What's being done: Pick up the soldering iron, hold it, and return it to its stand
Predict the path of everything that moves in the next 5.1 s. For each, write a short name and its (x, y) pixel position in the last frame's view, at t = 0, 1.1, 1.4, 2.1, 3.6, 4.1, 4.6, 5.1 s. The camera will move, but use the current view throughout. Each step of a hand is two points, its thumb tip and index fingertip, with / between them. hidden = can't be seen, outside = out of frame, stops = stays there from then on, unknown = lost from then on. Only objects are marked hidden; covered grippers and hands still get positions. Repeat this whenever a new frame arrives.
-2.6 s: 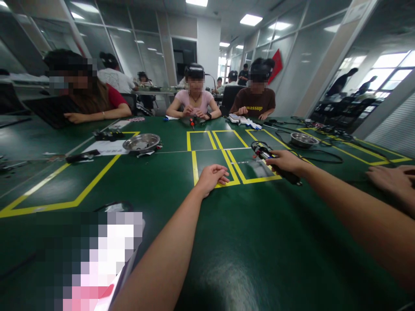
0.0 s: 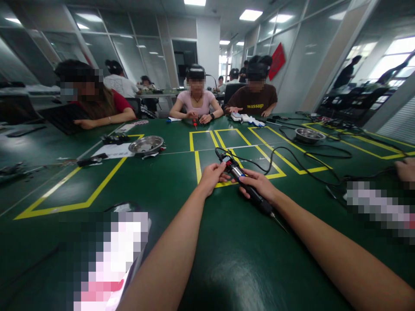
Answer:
black corded electric screwdriver: (248, 186) (292, 158) (267, 171) (245, 184) stops
right hand: (241, 179)/(235, 172) (284, 161)/(284, 158) (258, 163)/(256, 162) (239, 179)/(234, 175) (242, 177)/(236, 174) (242, 177)/(236, 174) (241, 178)/(234, 175) (241, 180)/(233, 178)

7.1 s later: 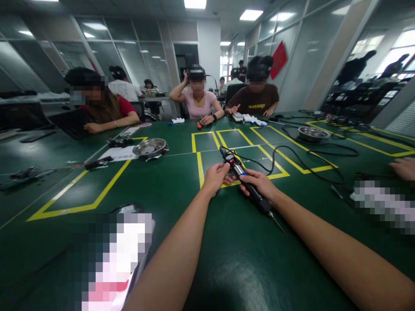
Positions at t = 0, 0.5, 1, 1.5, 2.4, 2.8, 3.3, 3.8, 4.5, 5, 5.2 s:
black corded electric screwdriver: (246, 183) (295, 161) (297, 160) (256, 176) (252, 182) (251, 183) (251, 183) (277, 171) (300, 160) (256, 178) (245, 181)
right hand: (241, 177)/(236, 175) (282, 161)/(282, 158) (293, 162)/(288, 157) (246, 170)/(244, 168) (248, 176)/(241, 173) (247, 178)/(240, 176) (247, 179)/(240, 176) (266, 166)/(266, 163) (295, 163)/(292, 158) (249, 171)/(246, 168) (241, 175)/(237, 172)

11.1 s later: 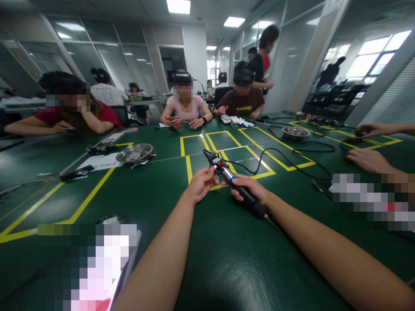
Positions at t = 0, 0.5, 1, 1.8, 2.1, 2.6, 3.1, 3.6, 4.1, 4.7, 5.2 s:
black corded electric screwdriver: (239, 187) (238, 185) (236, 186) (239, 186) (240, 187) (238, 185) (237, 185) (238, 185) (239, 186) (239, 186) (277, 158)
right hand: (235, 181)/(227, 177) (234, 180)/(226, 176) (231, 183)/(225, 180) (232, 185)/(226, 182) (232, 184)/(227, 182) (232, 183)/(228, 180) (230, 182)/(227, 179) (232, 180)/(228, 178) (234, 179)/(228, 178) (232, 182)/(227, 180) (265, 158)/(267, 155)

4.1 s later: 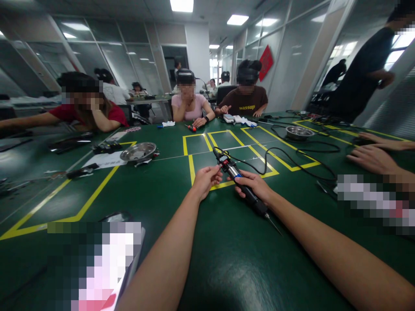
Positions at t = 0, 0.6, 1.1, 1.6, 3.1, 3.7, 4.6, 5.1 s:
black corded electric screwdriver: (243, 186) (242, 186) (280, 158) (292, 153) (240, 184) stops
right hand: (238, 179)/(231, 178) (236, 182)/(230, 180) (269, 158)/(271, 155) (286, 154)/(287, 152) (235, 180)/(229, 177) stops

